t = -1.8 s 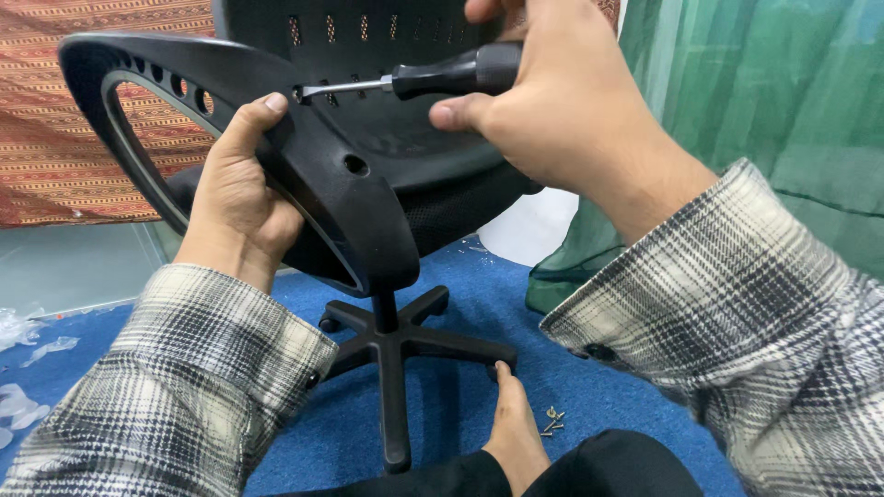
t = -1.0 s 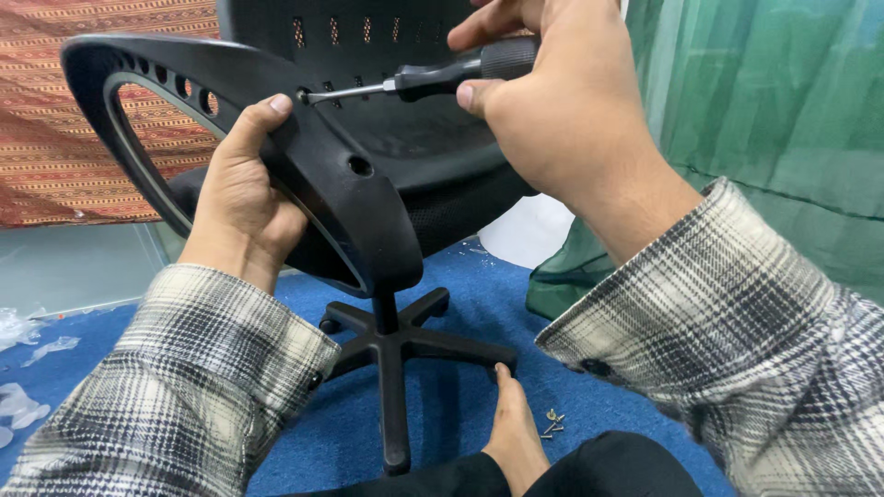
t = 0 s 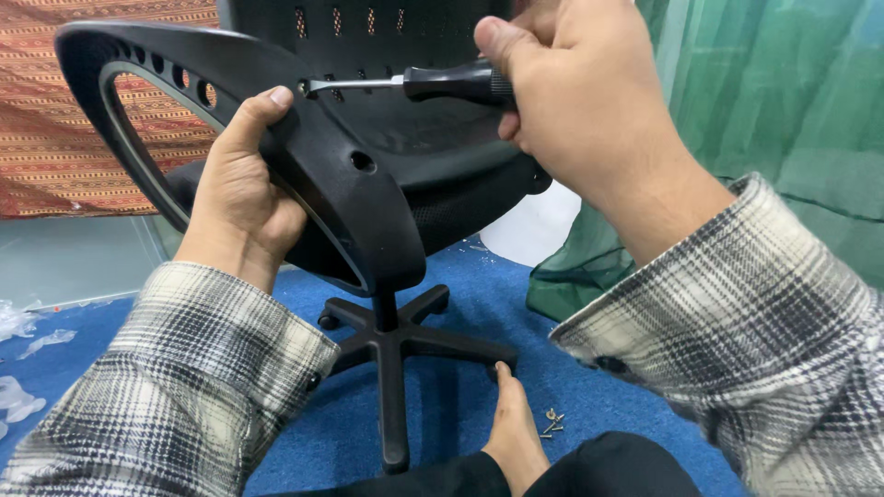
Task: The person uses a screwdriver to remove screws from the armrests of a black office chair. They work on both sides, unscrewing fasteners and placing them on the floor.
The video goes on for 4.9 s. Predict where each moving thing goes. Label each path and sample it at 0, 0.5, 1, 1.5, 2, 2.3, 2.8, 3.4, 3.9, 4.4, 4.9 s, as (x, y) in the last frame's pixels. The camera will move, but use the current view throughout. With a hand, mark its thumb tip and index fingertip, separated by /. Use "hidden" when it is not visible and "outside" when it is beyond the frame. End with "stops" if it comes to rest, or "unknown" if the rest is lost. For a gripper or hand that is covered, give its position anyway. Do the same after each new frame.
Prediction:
black-handled flathead screwdriver: (442, 83) (435, 52) (432, 74) (452, 86) (431, 79) (432, 74) (418, 54) (437, 66) (400, 90) (427, 117) (450, 104)
black office chair: (380, 170) (378, 175) (374, 179) (371, 181) (365, 173) (369, 161) (364, 169) (362, 181) (364, 180) (372, 174) (379, 180)
small metal screw: (305, 88) (307, 90) (301, 86) (302, 83) (290, 79) (294, 71) (286, 67) (294, 79) (282, 75) (296, 77) (329, 100)
left hand: (284, 99)/(303, 91) (281, 97)/(308, 99) (270, 91)/(305, 92) (298, 106)/(330, 114) (279, 93)/(320, 103) (282, 79)/(320, 91) (277, 83)/(324, 98) (285, 92)/(326, 106) (275, 88)/(321, 102) (281, 89)/(300, 86) (284, 90)/(295, 84)
right hand: (481, 65)/(496, 54) (473, 16)/(468, 21) (442, 60)/(466, 27) (479, 70)/(508, 2) (477, 52)/(499, 36) (467, 55)/(492, 33) (465, 3)/outside (470, 60)/(492, 49) (443, 92)/(479, 47) (471, 122)/(474, 101) (508, 112)/(511, 92)

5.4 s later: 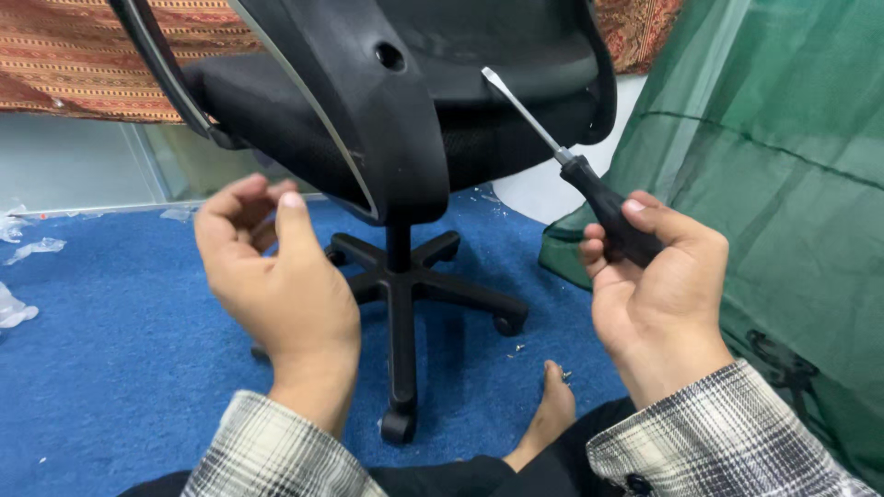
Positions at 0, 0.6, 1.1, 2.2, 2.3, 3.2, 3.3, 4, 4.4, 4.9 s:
black-handled flathead screwdriver: (587, 182) (489, 370) (481, 382) (514, 352) (521, 348) (534, 383) (537, 349) (529, 126) (520, 126) (513, 95)
black office chair: (401, 117) (401, 117) (401, 117) (401, 117) (401, 117) (401, 117) (403, 109) (399, 99) (393, 89) (394, 87)
small metal screw: (403, 5) (403, 5) outside (475, 380) (494, 399) hidden hidden hidden hidden hidden
small metal screw: hidden hidden hidden hidden hidden hidden hidden (405, 46) (388, 15) (384, 15)
left hand: (293, 193)/(273, 187) (422, 476)/(431, 472) outside (466, 387)/(464, 355) (464, 390)/(462, 350) (376, 106)/(338, 89) (366, 63)/(342, 58) (384, 75)/(356, 52) (347, 30)/(325, 25) (346, 23)/(328, 20)
right hand: (643, 211)/(639, 203) (526, 367)/(524, 361) (514, 380)/(514, 367) (538, 340)/(533, 335) (543, 339)/(539, 333) (563, 404)/(523, 386) (570, 378)/(527, 349) (555, 165)/(545, 111) (546, 161)/(537, 108) (559, 89)/(523, 79)

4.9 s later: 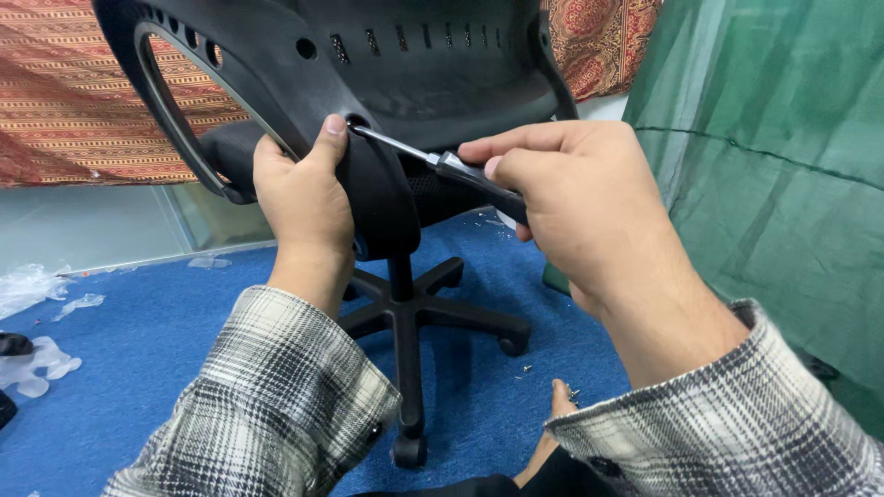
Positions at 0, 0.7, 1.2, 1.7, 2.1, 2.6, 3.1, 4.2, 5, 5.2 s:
black-handled flathead screwdriver: (456, 170) (451, 155) (448, 143) (448, 137) (444, 144) (454, 144) (466, 119) (462, 133) (469, 127) (457, 138)
right hand: (488, 165)/(465, 156) (473, 172)/(461, 142) (476, 166)/(466, 127) (485, 116)/(504, 101) (459, 153)/(518, 81) (481, 140)/(542, 71) (497, 117)/(553, 58) (498, 128)/(547, 74) (499, 129)/(555, 52) (470, 164)/(540, 85)

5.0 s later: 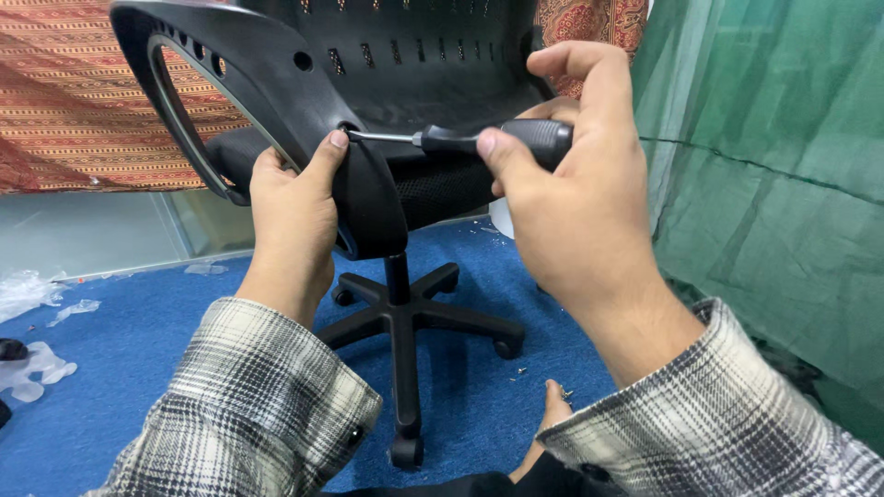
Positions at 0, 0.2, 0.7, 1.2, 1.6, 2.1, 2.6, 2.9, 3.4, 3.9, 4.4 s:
black-handled flathead screwdriver: (456, 139) (444, 150) (450, 167) (464, 139) (463, 149) (461, 155) (466, 150) (458, 151) (456, 161) (456, 170) (451, 165)
right hand: (485, 141)/(538, 66) (457, 175)/(523, 98) (488, 160)/(540, 102) (465, 154)/(532, 68) (466, 172)/(536, 77) (496, 155)/(545, 99) (488, 174)/(531, 89) (504, 149)/(562, 74) (476, 183)/(488, 142) (486, 205)/(525, 123) (468, 190)/(531, 108)

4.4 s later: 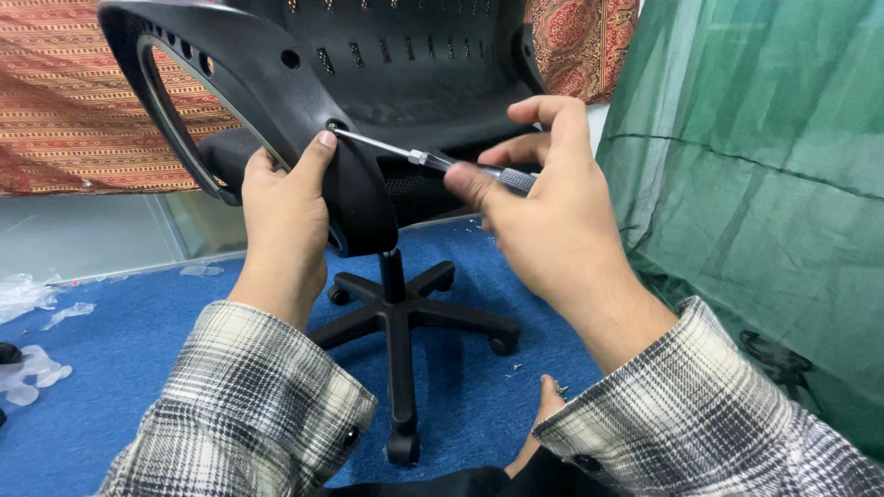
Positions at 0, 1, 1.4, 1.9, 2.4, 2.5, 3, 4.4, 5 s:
black-handled flathead screwdriver: (437, 163) (444, 155) (438, 160) (425, 160) (430, 168) (437, 165) (484, 153) (533, 421) (520, 395)
black office chair: (376, 138) (374, 135) (372, 137) (370, 137) (372, 140) (373, 139) (385, 187) stops
small metal screw: (334, 128) (332, 123) (328, 127) (327, 127) (328, 129) (330, 128) (329, 126) (492, 387) (514, 351)
left hand: (323, 135)/(305, 131) (321, 133)/(308, 127) (320, 135)/(306, 129) (317, 134)/(308, 129) (319, 136)/(311, 134) (315, 135)/(313, 133) (342, 146)/(298, 104) (494, 395)/(493, 387) (489, 438)/(491, 419)
right hand: (455, 189)/(516, 105) (454, 182)/(504, 102) (451, 190)/(495, 110) (428, 191)/(467, 94) (451, 202)/(472, 140) (458, 194)/(476, 143) (505, 180)/(524, 146) (534, 403)/(536, 378) (513, 415)/(529, 371)

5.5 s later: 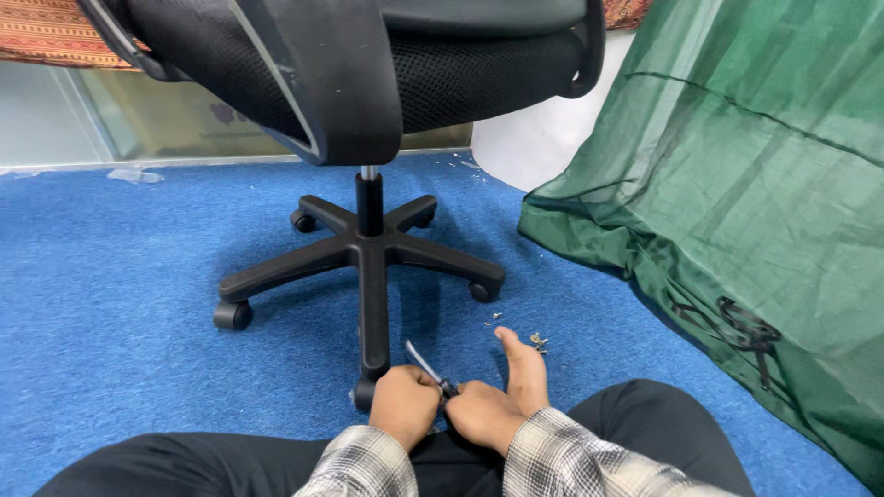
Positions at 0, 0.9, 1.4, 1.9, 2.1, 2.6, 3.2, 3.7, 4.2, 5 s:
black-handled flathead screwdriver: (439, 380) (471, 374) (459, 372) (463, 362) (470, 350) (599, 264) (619, 157) (639, 87) outside (739, 18)
black office chair: (367, 97) (367, 97) (372, 73) (329, 89) (329, 88) (310, 88) (313, 78) (297, 78) (293, 87) (297, 79)
left hand: (435, 387)/(437, 385) (402, 236)/(368, 229) (288, 76)/(324, 89) outside/(106, 78) outside/(107, 87) (351, 86)/(394, 106) (461, 64)/(470, 85) (463, 73)/(462, 83) (464, 73)/(463, 83) (462, 90)/(456, 96)
right hand: (454, 405)/(460, 411) (474, 404)/(480, 408) (464, 401)/(467, 408) (466, 390)/(469, 393) (466, 373)/(468, 378) (609, 255)/(582, 258) (636, 176)/(607, 181) (671, 90)/(611, 96) outside outside

